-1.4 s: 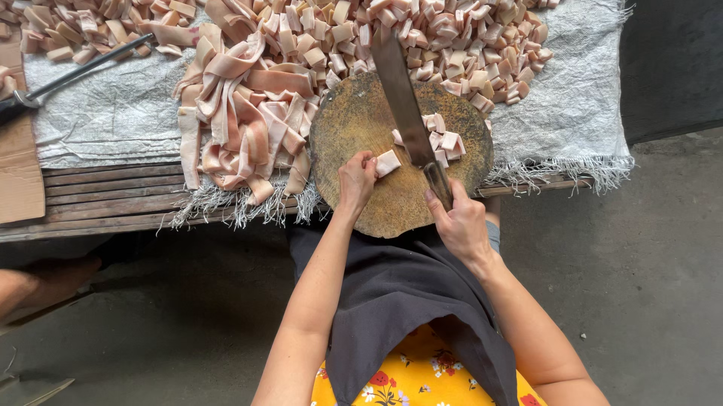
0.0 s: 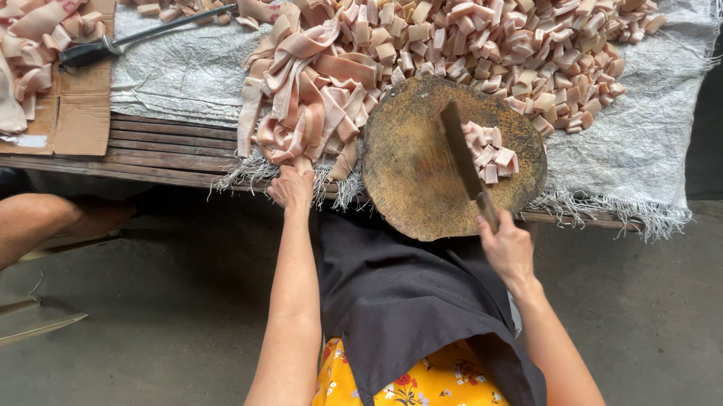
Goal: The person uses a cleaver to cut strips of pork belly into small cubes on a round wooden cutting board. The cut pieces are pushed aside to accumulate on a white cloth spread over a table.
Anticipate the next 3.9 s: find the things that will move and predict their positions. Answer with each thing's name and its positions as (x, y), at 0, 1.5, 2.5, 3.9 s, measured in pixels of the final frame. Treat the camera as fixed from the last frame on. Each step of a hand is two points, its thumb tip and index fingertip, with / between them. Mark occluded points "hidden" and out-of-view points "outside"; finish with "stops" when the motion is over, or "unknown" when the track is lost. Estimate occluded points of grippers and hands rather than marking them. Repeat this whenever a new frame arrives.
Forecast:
cleaver with wooden handle: (465, 160) (487, 113) (462, 144) (477, 134)
pork belly strip: (300, 165) (430, 164) (435, 165) (439, 171)
left hand: (311, 172)/(296, 173) (401, 166)/(396, 161) (411, 166)/(410, 160) (416, 170)/(413, 166)
right hand: (481, 217)/(492, 212) (494, 202)/(505, 196) (471, 200)/(488, 194) (477, 208)/(490, 201)

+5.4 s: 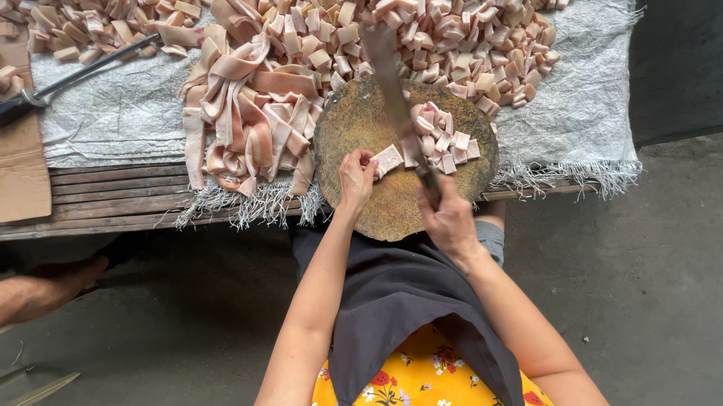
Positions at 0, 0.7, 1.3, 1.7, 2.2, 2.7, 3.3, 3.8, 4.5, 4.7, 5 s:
cleaver with wooden handle: (399, 111) (422, 138) (383, 148) (383, 122) (389, 190) (444, 147) (447, 147) (443, 142) (411, 94) (385, 142) (398, 136)
long pork belly strip: hidden (403, 75) (403, 75) (403, 75) (403, 75) (403, 75) (411, 80) (375, 159) (362, 166) (360, 170) (353, 170)
tan pork belly strip: hidden (317, 118) (317, 118) (317, 118) (322, 96) (293, 103) stops
left hand: (374, 162)/(370, 158) (385, 172)/(385, 151) (381, 170)/(371, 151) (384, 170)/(376, 160) (342, 117)/(333, 94) (254, 133)/(252, 131) (394, 109)/(401, 98) (341, 173)/(332, 160) (333, 172)/(328, 167) (332, 175)/(327, 169) (327, 174)/(322, 167)
right hand: (422, 194)/(430, 185) (436, 199)/(445, 197) (413, 206)/(427, 200) (404, 178)/(413, 176) (424, 237)/(433, 231) (457, 205)/(469, 204) (455, 208)/(465, 207) (451, 204)/(460, 205) (426, 190)/(437, 182) (410, 198)/(426, 192) (424, 190)/(435, 188)

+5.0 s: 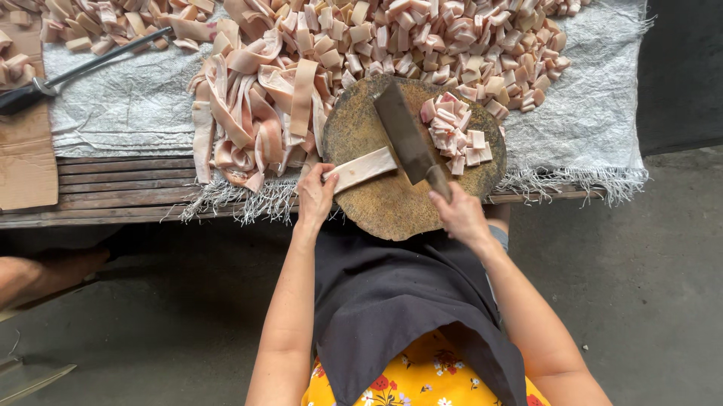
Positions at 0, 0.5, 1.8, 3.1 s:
cleaver with wooden handle: (408, 138) (410, 123) (416, 155) (416, 98)
long pork belly strip: (361, 170) (386, 158) (368, 167) (392, 157)
left hand: (335, 173)/(330, 166) (358, 168)/(352, 161) (352, 165)/(349, 159) (372, 161)/(368, 155)
right hand: (431, 193)/(443, 191) (431, 193)/(443, 186) (435, 213)/(446, 216) (428, 186)/(438, 185)

